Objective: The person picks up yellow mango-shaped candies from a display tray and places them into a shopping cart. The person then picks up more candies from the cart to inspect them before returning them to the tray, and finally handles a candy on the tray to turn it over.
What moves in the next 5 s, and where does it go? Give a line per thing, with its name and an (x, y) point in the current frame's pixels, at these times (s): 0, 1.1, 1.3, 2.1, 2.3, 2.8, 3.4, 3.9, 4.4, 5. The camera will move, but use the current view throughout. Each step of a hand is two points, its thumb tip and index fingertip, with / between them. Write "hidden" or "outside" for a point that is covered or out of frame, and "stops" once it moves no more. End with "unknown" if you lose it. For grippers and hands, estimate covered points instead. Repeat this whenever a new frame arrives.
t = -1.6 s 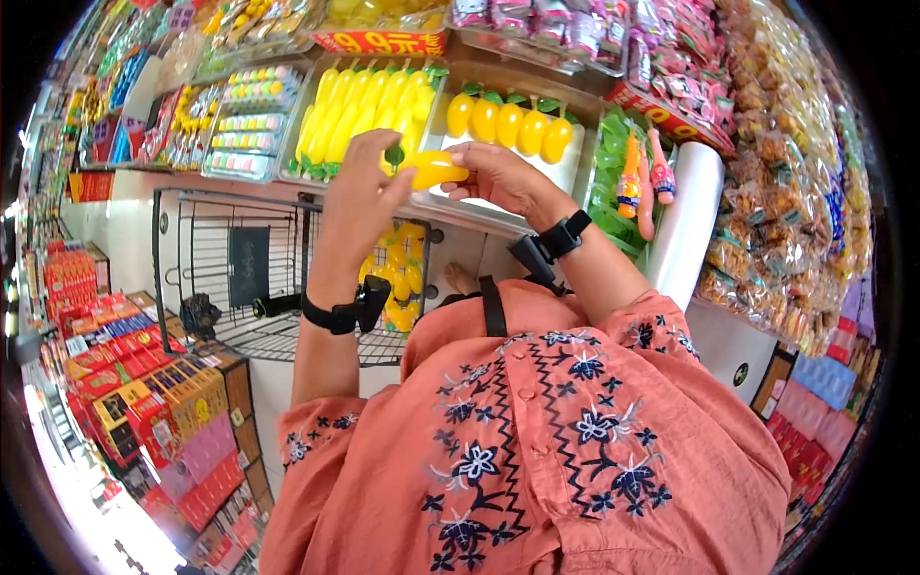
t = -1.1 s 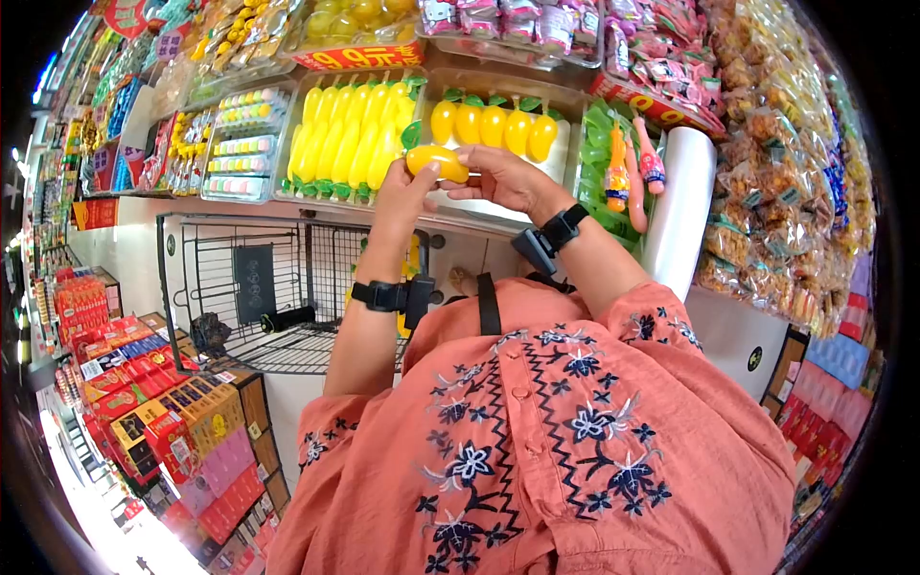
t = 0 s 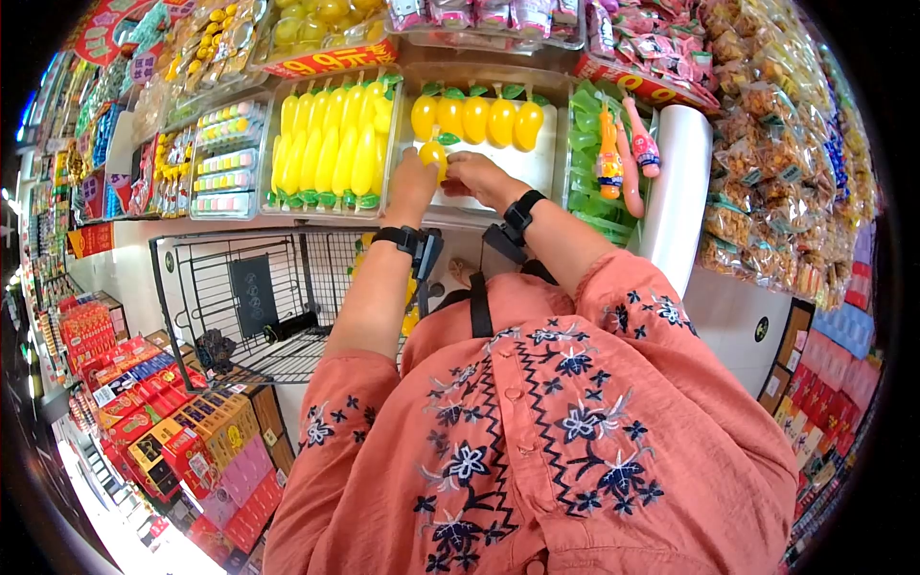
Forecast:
yellow mango-shaped candy with green leaf: (433, 158) (436, 145) (434, 146) (436, 142) (438, 143) (502, 149) (514, 151) (515, 151) (513, 152) (477, 152)
left hand: (433, 163)/(418, 156) (436, 163)/(421, 141) (435, 166)/(417, 147) (439, 156)/(421, 147) (451, 156)/(432, 154) (511, 166)/(496, 159) (519, 166)/(502, 159) (519, 168)/(502, 159) (524, 166)/(506, 159) (476, 151)/(486, 151)
right hand: (445, 169)/(438, 167) (448, 158)/(441, 148) (455, 161)/(449, 155) (446, 157)/(442, 150) (449, 158)/(444, 150) (511, 171)/(507, 155) (518, 171)/(515, 160) (520, 171)/(521, 160) (522, 168)/(524, 158) (505, 160)/(499, 150)

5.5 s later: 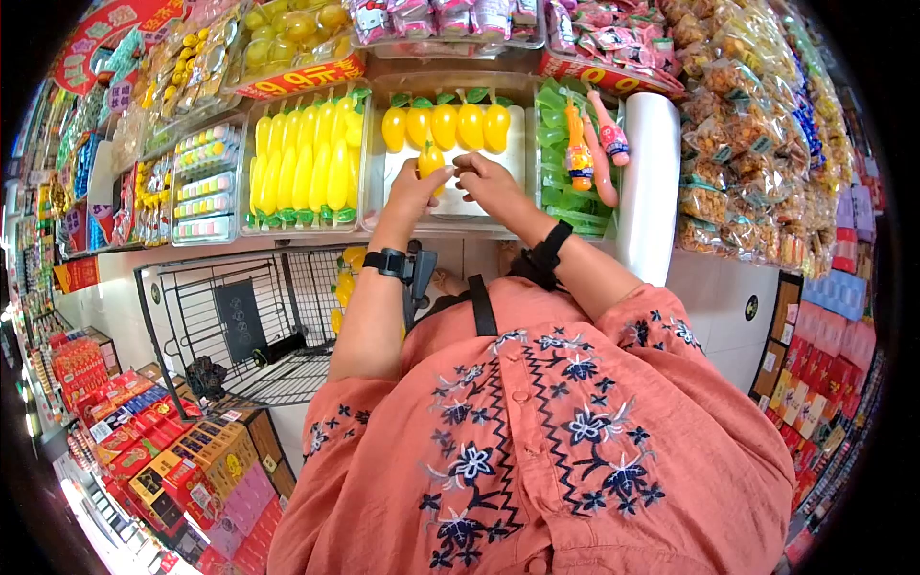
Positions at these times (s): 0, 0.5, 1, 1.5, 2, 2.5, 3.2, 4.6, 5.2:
yellow mango-shaped candy with green leaf: (431, 165) (407, 160) stops
yellow mango-shaped candy with green leaf: hidden hidden hidden hidden hidden (359, 307) (362, 304) (373, 174) (413, 157)
left hand: (452, 168)/(435, 169) (417, 170)/(393, 169) (419, 166)/(389, 163) (418, 166)/(396, 154) (294, 277)/(292, 278) (362, 320)/(355, 323) (376, 309)/(363, 319) (345, 181)/(375, 165) (398, 161)/(415, 153)
right hand: (459, 173)/(454, 164) (422, 171)/(415, 164) (418, 165)/(411, 160) (419, 167)/(414, 165) (386, 194)/(388, 207) (368, 293)/(367, 294) (374, 295)/(375, 301) (417, 161)/(405, 162) (440, 146)/(429, 139)

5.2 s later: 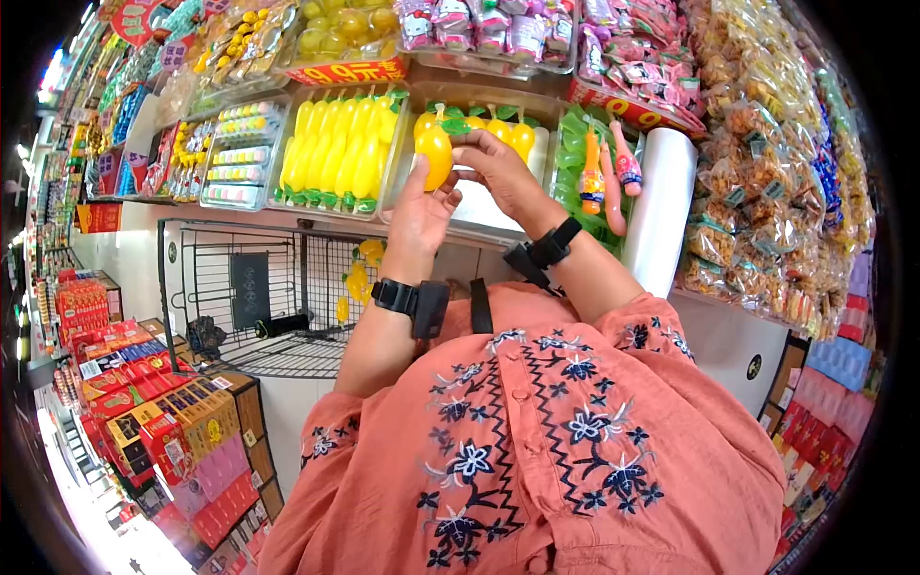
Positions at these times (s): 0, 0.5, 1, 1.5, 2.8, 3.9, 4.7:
yellow mango-shaped candy with green leaf: (434, 157) (448, 164) (445, 167) (446, 173) (455, 179) (455, 168) (450, 172)
left hand: (419, 157)/(437, 154) (440, 165)/(449, 161) (443, 165)/(439, 155) (446, 172)/(438, 161) (457, 177)/(453, 174) (458, 189)/(440, 172) (292, 202)/(296, 204)
right hand: (458, 150)/(451, 143) (464, 154)/(461, 144) (466, 155)/(462, 148) (473, 146)/(465, 148) (469, 163)/(465, 158) (466, 171)/(467, 166) (451, 129)/(444, 138)

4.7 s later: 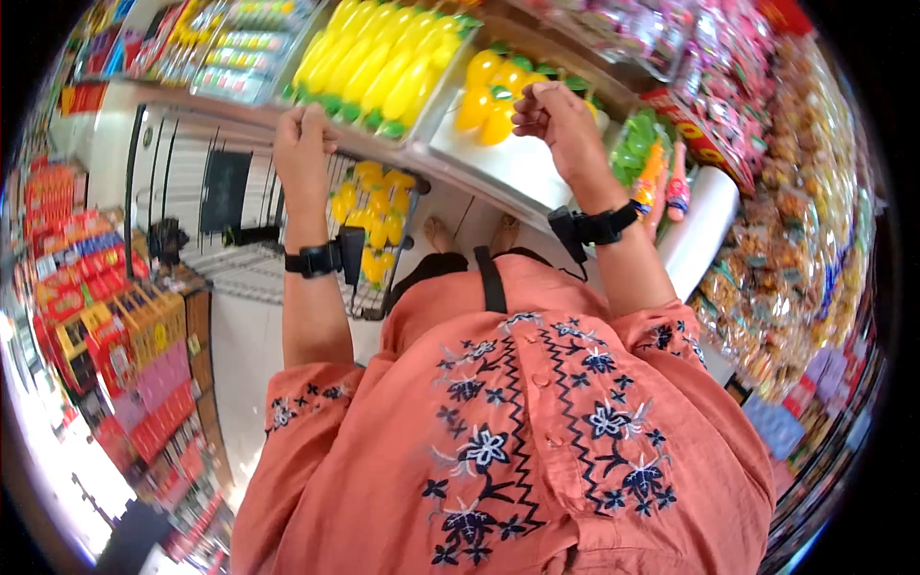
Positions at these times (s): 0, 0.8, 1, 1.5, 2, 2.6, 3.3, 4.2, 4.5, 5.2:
yellow mango-shaped candy with green leaf: hidden hidden hidden (376, 197) (320, 185) (453, 99) (546, 122) (544, 153) (543, 148) (543, 145)
left hand: (316, 108)/(319, 111) (358, 212)/(349, 211) (378, 199)/(367, 194) (388, 200)/(370, 191) (303, 188)/(316, 186) (416, 109)/(438, 101) (508, 105)/(517, 104) (544, 151)/(531, 133) (538, 149)/(529, 132) (532, 146)/(524, 136)
right hand: (542, 87)/(528, 93) (375, 210)/(378, 210) (382, 212)/(383, 214) (393, 210)/(392, 213) (371, 201)/(371, 200) (477, 106)/(461, 99) (570, 132)/(548, 119) (542, 162)/(543, 158) (545, 155)/(542, 154) (543, 145)/(546, 137)

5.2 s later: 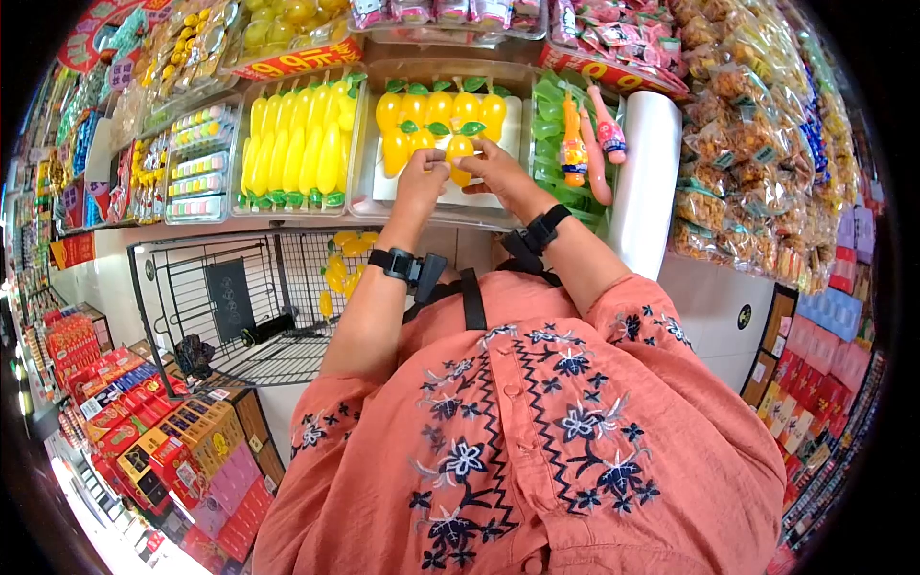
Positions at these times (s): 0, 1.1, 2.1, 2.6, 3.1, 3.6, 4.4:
left hand: (449, 163)/(442, 156) (456, 165)/(455, 154) (451, 161)/(458, 153) (443, 153)/(453, 147) (457, 155)/(440, 142) (459, 162)/(439, 137) (456, 175)/(440, 157)
right hand: (456, 157)/(462, 147) (461, 150)/(458, 146) (470, 137)/(463, 135) (479, 141)/(470, 141) (470, 147)/(465, 143) (462, 146)/(460, 140) (459, 154)/(462, 154)

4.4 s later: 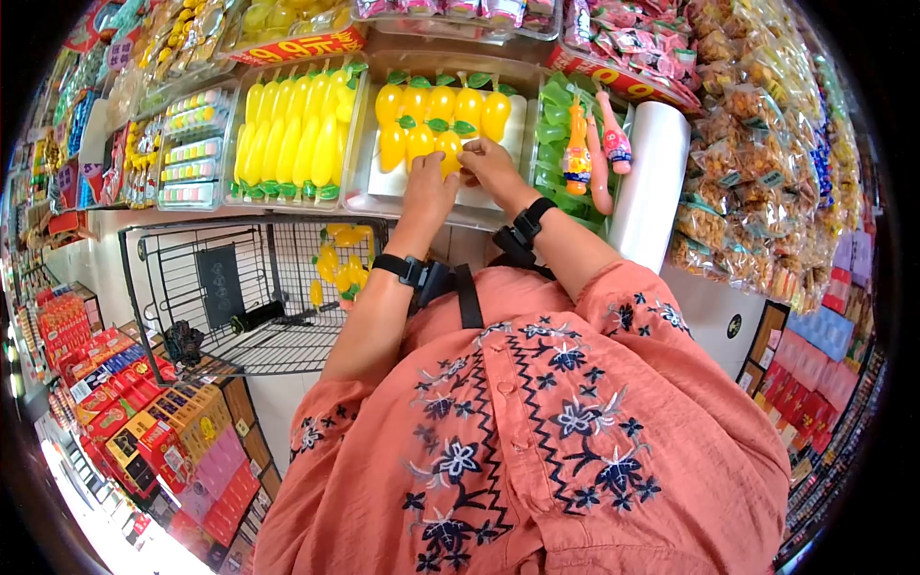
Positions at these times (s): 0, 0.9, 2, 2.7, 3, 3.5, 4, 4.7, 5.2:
yellow mango-shaped candy with green leaf: hidden hidden hidden (351, 262) (350, 260) (315, 273) (283, 244) (400, 166) (470, 162)
left hand: (455, 175)/(439, 155) (355, 191)/(350, 179) (332, 279)/(327, 277) (354, 266)/(345, 263) (358, 263)/(346, 261) (316, 270)/(312, 274) (263, 260)/(281, 239) (374, 177)/(401, 169) (455, 167)/(457, 162)
right hand: (459, 153)/(462, 152) (456, 153)/(467, 157) (314, 245)/(322, 247) (346, 272)/(353, 279) (352, 270)/(358, 278) (344, 267)/(348, 272) (296, 242)/(294, 221) (412, 149)/(413, 147) (470, 158)/(479, 143)

